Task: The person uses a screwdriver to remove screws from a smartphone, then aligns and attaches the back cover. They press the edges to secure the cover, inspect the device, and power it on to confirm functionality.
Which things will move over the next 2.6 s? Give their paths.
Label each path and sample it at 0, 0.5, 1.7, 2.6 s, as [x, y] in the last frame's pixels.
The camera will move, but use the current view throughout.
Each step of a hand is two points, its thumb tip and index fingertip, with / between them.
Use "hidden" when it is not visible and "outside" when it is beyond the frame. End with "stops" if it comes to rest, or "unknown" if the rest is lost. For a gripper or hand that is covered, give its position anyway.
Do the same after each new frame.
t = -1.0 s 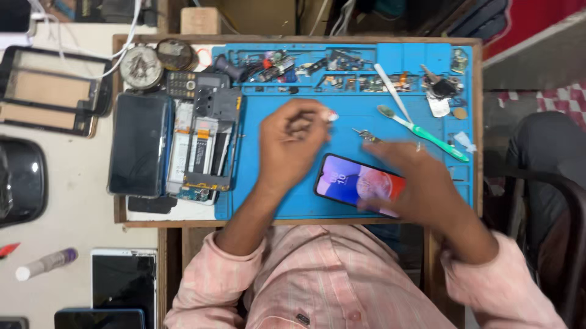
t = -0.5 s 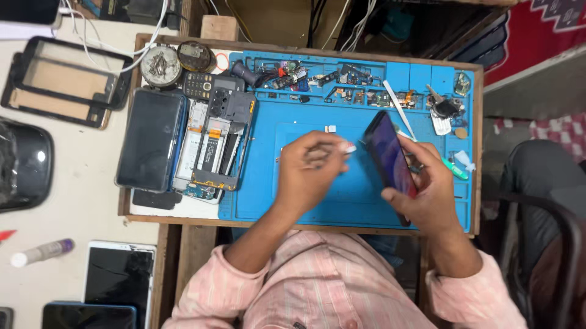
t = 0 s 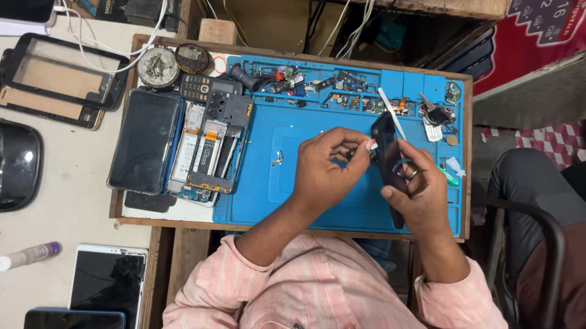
black smartphone: [390, 166] [402, 158] [404, 162] [388, 174]
left hand: [370, 144]/[367, 141] [367, 143]/[364, 141] [370, 146]/[367, 143] [371, 176]/[379, 110]
right hand: [379, 187]/[399, 140] [373, 183]/[429, 137] [375, 185]/[430, 141] [384, 207]/[406, 132]

